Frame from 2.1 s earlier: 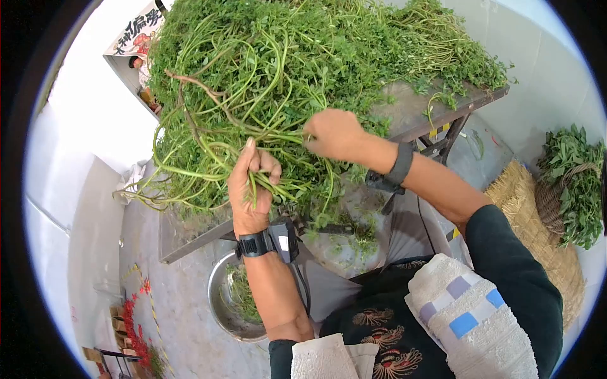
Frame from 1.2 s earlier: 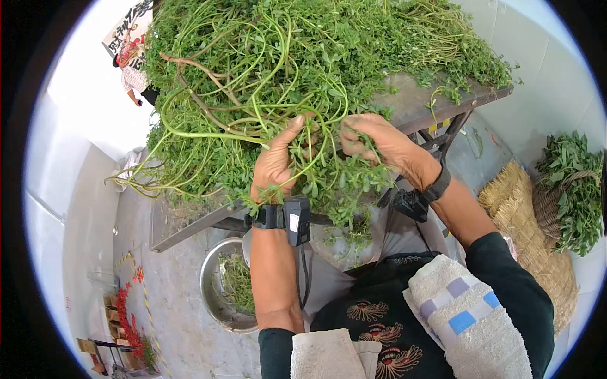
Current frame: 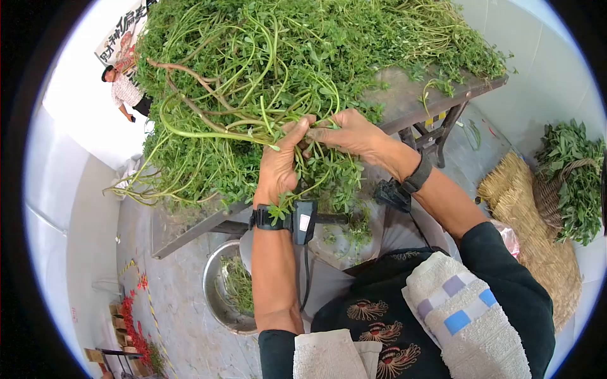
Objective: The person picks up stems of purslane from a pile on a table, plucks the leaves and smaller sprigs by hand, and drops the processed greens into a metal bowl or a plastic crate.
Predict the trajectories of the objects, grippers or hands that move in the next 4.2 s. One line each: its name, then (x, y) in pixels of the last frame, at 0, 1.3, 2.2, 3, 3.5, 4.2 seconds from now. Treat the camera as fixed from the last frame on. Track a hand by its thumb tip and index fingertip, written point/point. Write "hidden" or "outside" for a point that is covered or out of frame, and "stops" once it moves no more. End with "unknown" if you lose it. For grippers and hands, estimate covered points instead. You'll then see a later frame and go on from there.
thick green branching purslane stem: (247, 136) (243, 143) (247, 132) (243, 130) (229, 150) (193, 173)
bunch of leafy purslane sprigs: (334, 166) (346, 169) (358, 181) (362, 180) (383, 153) (333, 174)
left hand: (306, 119)/(312, 120) (291, 116)/(290, 118) (303, 125)/(301, 129) (306, 125)/(294, 120) (260, 125)/(262, 144) (200, 167)/(206, 189)
right hand: (313, 134)/(316, 139) (333, 117)/(336, 128) (332, 146)/(326, 146) (333, 151)/(329, 154) (375, 98)/(380, 116) (294, 145)/(290, 137)

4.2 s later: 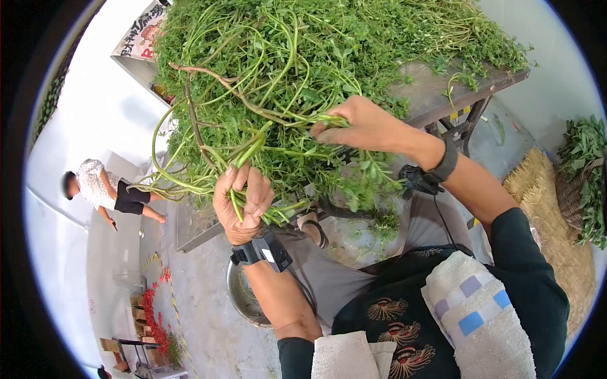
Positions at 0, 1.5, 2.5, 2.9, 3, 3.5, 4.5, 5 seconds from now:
thick green branching purslane stem: (220, 171) (246, 164) (264, 160) (260, 160) (262, 162) (268, 163) (272, 158) (274, 155)
bunch of leafy purslane sprigs: (360, 171) (396, 140) (362, 182) (383, 138) (378, 167) (359, 190) (406, 164) (402, 161)
left hand: (227, 164)/(233, 186) (296, 157)/(306, 152) (312, 156)/(308, 147) (294, 150)/(297, 149) (291, 150)/(297, 151) (291, 154)/(301, 150) (288, 141)/(305, 136) (292, 142)/(309, 135)
right hand: (322, 142)/(317, 134) (366, 112)/(363, 103) (321, 143)/(322, 140) (355, 95)/(354, 102) (344, 118)/(345, 126) (327, 168)/(327, 164) (377, 120)/(376, 127) (376, 119)/(372, 126)

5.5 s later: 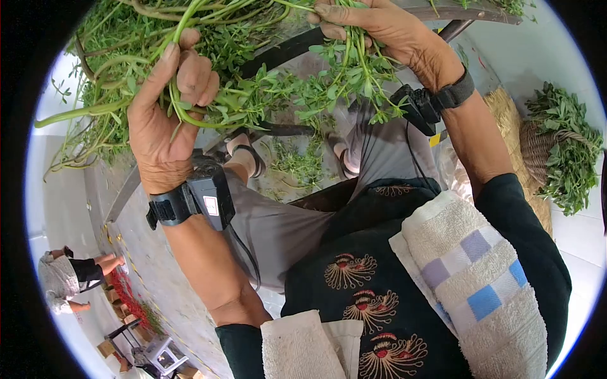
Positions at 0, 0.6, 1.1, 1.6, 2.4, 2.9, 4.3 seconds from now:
thick green branching purslane stem: (138, 90) (111, 106) (94, 110) (115, 85) (113, 70) (123, 63) (65, 175)
bunch of leafy purslane sprigs: (356, 64) (364, 79) (313, 122) (307, 133) (393, 87) (338, 71) outside
left hand: (165, 51)/(202, 31) (132, 61)/(163, 43) (112, 61)/(134, 51) (144, 33)/(170, 25) (109, 32)/(128, 14) (133, 20)/(153, 4) (92, 174)/(123, 186)
right hand: (318, 7)/(311, 17) (328, 29)/(327, 28) (247, 100)/(246, 92) (248, 110)/(252, 86) (343, 1)/(346, 28) (281, 26)/(277, 16) unknown

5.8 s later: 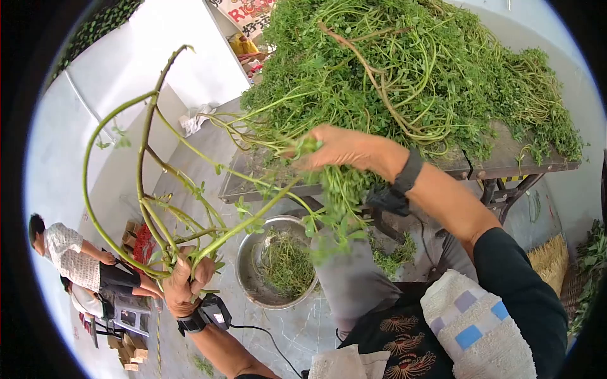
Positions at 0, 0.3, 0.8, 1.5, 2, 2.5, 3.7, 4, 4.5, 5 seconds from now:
thick green branching purslane stem: (161, 204) (174, 200) (205, 232) (199, 248) hidden hidden hidden hidden hidden hidden
bunch of leafy purslane sprigs: (340, 194) (317, 207) (322, 216) (317, 207) (389, 216) (468, 209) (468, 187) (465, 185) (466, 183) (482, 190)
long purslane stem with brown root: (379, 87) (379, 87) (379, 87) (379, 87) (379, 87) (379, 87) (370, 90) (374, 90) (364, 93) (375, 103)
left hand: (179, 258)/(199, 277) (187, 238)/(206, 259) (190, 247)/(206, 257) (214, 253)/(227, 262) (248, 221)/(238, 215) (368, 127)/(360, 121) (389, 94)/(399, 104) (398, 103)/(401, 105) (386, 113)/(383, 110) (443, 168)/(440, 171)
right hand: (292, 165)/(297, 160) (280, 178)/(286, 181) (298, 199)/(305, 199) (305, 184)/(294, 181) (374, 189)/(366, 187) (464, 182)/(458, 180) (453, 157)/(450, 145) (450, 154)/(448, 140) (451, 155)/(447, 143) (473, 157)/(470, 154)

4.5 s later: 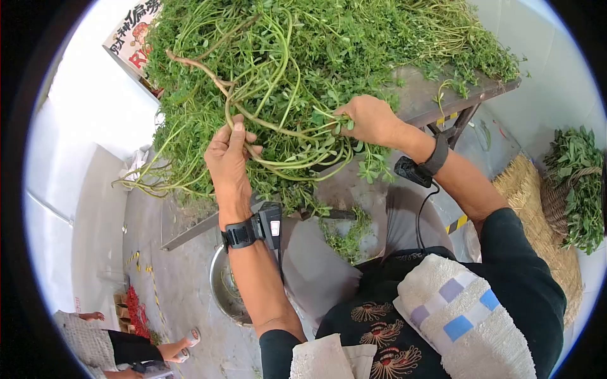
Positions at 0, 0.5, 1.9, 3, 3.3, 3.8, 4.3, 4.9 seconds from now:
bunch of leafy purslane sprigs: (370, 153) (385, 160) (404, 175) (513, 173) (512, 187) (482, 224) (457, 224) hidden
long purslane stem with brown root: (233, 102) (244, 109) (258, 125) (258, 125) (258, 125) (258, 125) (258, 125) (225, 110)
left hand: (240, 123)/(242, 118) (320, 156)/(325, 157) (218, 230)/(201, 220) (301, 169)/(287, 147) (302, 167)/(288, 147) (294, 164)/(283, 147) (295, 166)/(286, 151) (251, 161)/(248, 152)
right hand: (341, 130)/(332, 118) (359, 126)/(357, 123) (423, 137)/(400, 128) (531, 137)/(525, 137) (518, 155)/(517, 154) (483, 205)/(490, 204) (452, 228)/(456, 224) (409, 156)/(405, 149)

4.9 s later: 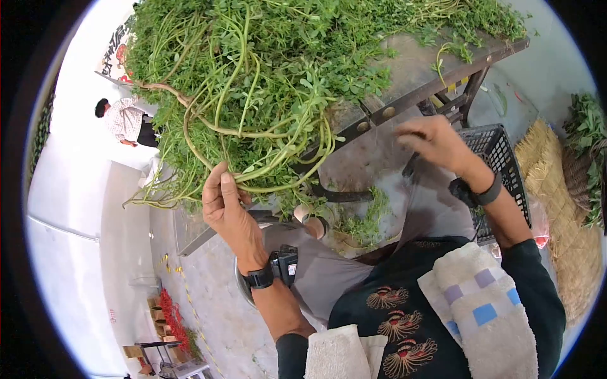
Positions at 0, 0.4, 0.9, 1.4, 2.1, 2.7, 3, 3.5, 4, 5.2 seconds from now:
long purslane stem with brown root: (204, 121) (207, 126) (218, 129) (216, 134) (218, 137) (219, 133) (222, 137) (219, 137) (219, 142) (225, 137)
thin curved purslane sprig: hidden hidden hidden hidden hidden (297, 194) (333, 164) (384, 191) (315, 208) (383, 166)
left hand: (227, 175)/(225, 164) (218, 208)/(210, 186) (231, 205)/(240, 188) (213, 206)/(221, 196) (250, 206)/(277, 186) (254, 201)/(268, 193) (238, 198)/(254, 187) (233, 212)/(244, 205) (226, 232)/(237, 228) (233, 228)/(251, 227)
right hand: (405, 140)/(401, 132) (349, 158)/(343, 149) (272, 200)/(271, 191) (289, 161)/(280, 151) (294, 220)/(307, 208) (307, 198)/(320, 190) (334, 118)/(329, 127) (346, 113)/(358, 137) (300, 257)/(302, 244) (339, 144)/(335, 139)

